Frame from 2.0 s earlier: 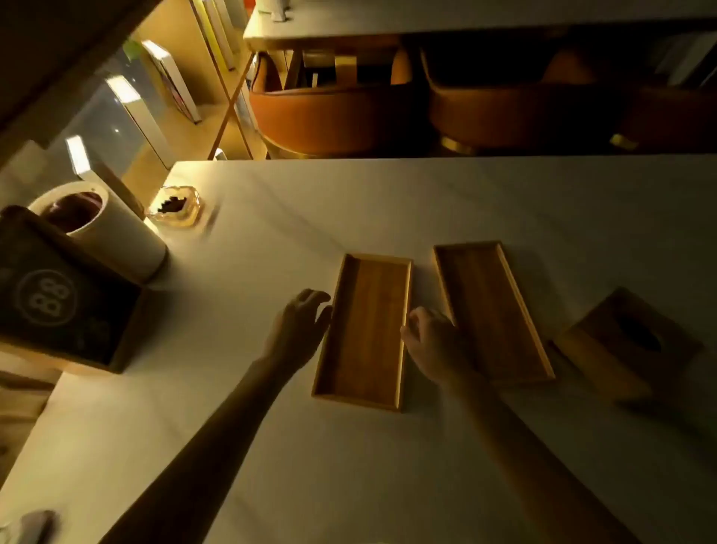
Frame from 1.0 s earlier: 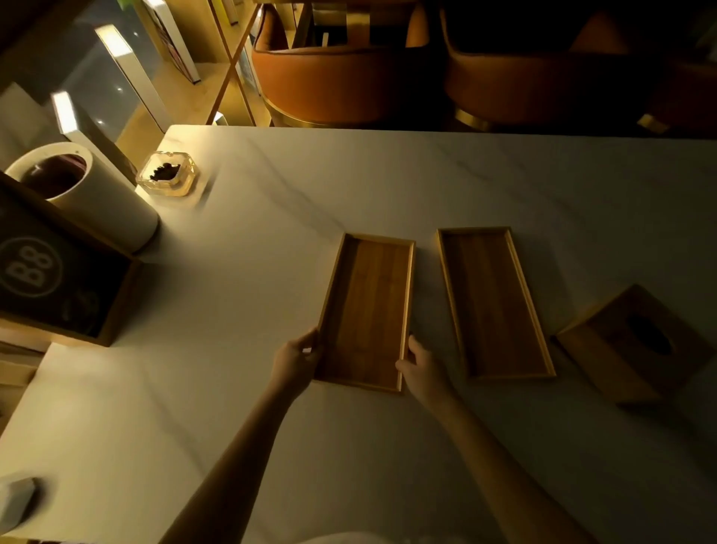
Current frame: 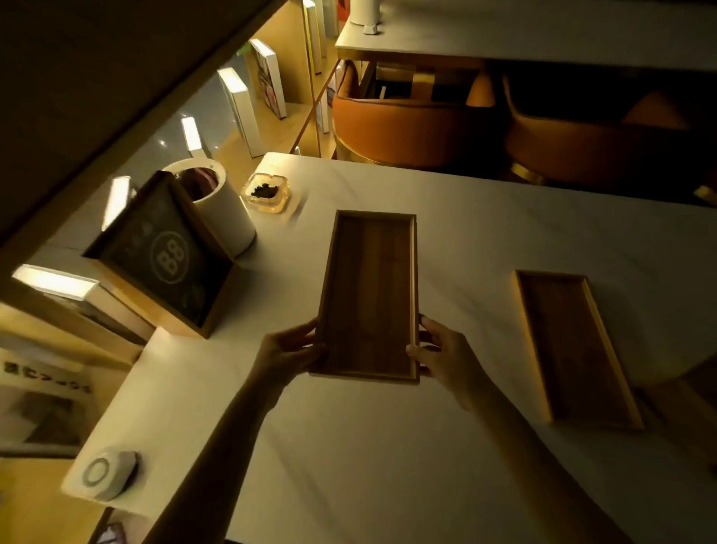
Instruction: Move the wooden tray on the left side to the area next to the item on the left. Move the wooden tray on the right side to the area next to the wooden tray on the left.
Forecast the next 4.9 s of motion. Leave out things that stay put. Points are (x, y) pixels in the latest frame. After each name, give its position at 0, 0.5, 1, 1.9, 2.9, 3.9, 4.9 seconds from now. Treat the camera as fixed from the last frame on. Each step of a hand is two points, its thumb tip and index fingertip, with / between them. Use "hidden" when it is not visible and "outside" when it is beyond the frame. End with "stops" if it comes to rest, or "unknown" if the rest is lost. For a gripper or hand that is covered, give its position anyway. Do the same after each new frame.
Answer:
rectangular wooden tray: (371, 293) (284, 287) (274, 282) (274, 284) (269, 283) stops
rectangular wooden tray: (574, 347) (574, 347) (574, 347) (574, 347) (574, 347) (574, 347) (552, 345)
left hand: (321, 348)/(319, 320) (231, 328)/(236, 310) (226, 319)/(222, 307) (226, 325)/(230, 303) (250, 339)/(237, 314) (405, 320)/(400, 301) (553, 396)/(542, 389)
right hand: (409, 346)/(415, 315) (309, 333)/(326, 308) (297, 320)/(313, 298) (291, 320)/(301, 304) (283, 323)/(298, 302) (452, 315)/(452, 316) (644, 418)/(641, 399)

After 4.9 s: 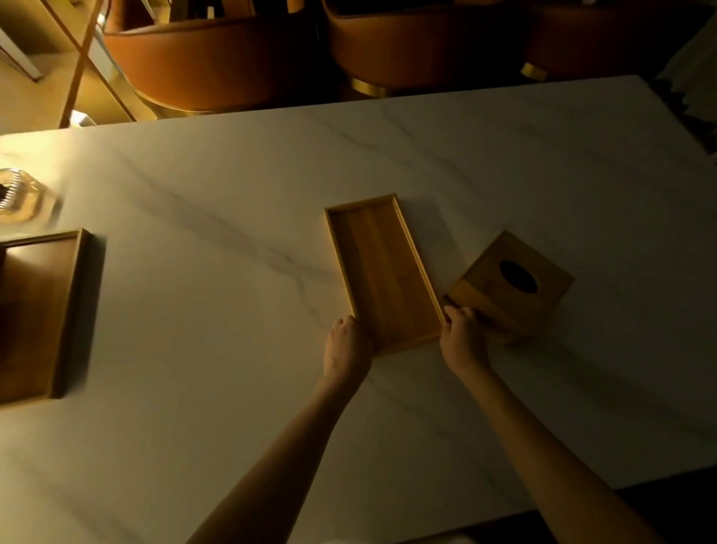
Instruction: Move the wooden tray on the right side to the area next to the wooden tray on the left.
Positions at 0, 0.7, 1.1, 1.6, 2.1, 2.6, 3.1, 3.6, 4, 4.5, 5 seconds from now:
rectangular wooden tray: (383, 273) (334, 252) (240, 249) (153, 275) (152, 294) (146, 293) (142, 295) (145, 295) (139, 296) (131, 300) (127, 301)
left hand: (363, 333)/(359, 328) (295, 324)/(293, 304) (165, 341)/(172, 313) (60, 365)/(73, 344) (62, 373)/(72, 353) (67, 367)/(71, 351) (63, 365)/(76, 373) (47, 384)/(58, 369) (28, 405)/(56, 381) (31, 407)/(55, 380) (58, 408)/(55, 377)
right hand: (446, 323)/(448, 304) (387, 304)/(389, 283) (279, 310)/(281, 282) (170, 331)/(188, 302) (169, 342)/(187, 314) (167, 340)/(184, 314) (167, 341)/(181, 317) (167, 346)/(179, 319) (162, 353)/(174, 320) (153, 358)/(167, 325) (151, 359)/(165, 326)

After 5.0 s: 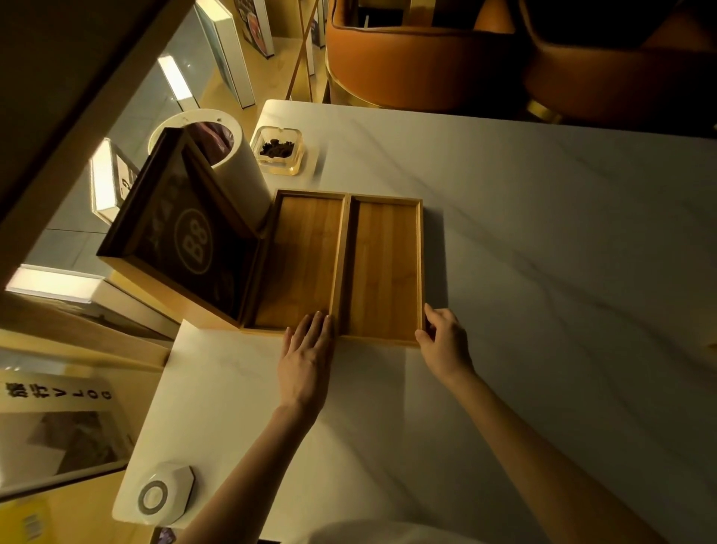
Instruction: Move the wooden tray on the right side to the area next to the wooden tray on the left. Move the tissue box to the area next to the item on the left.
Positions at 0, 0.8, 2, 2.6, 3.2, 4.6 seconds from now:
wooden tissue box: outside outside (687, 349) (662, 316) (517, 269) (252, 365)
left hand: (328, 349)/(329, 321) (353, 329)/(346, 332) outside outside (600, 290)/(570, 295) (169, 414)/(167, 393)
right hand: (421, 328)/(429, 300) (432, 329)/(433, 323) outside outside (707, 275)/(689, 270) (249, 373)/(274, 342)

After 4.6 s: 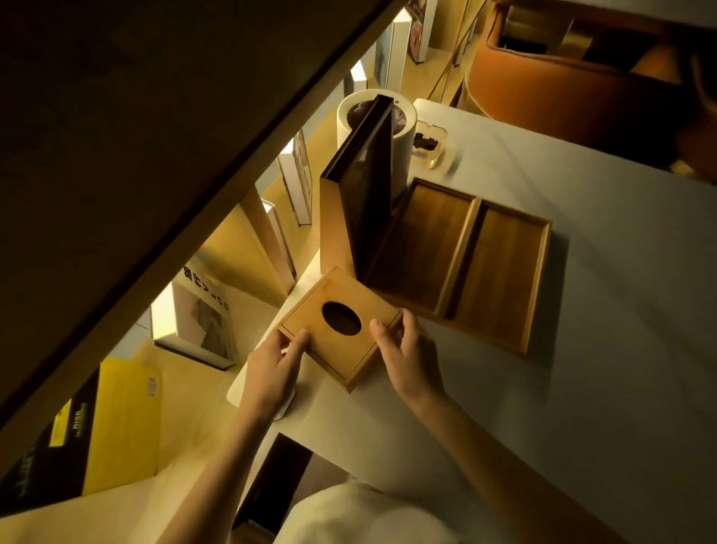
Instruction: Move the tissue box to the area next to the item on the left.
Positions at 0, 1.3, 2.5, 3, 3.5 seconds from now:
wooden tissue box: (341, 325) (334, 317) (313, 294) stops
left hand: (308, 328)/(303, 313) (338, 358)/(285, 324) (311, 323)/(265, 293) stops
right hand: (377, 318)/(396, 303) (363, 345)/(376, 294) (334, 319)/(351, 274) stops

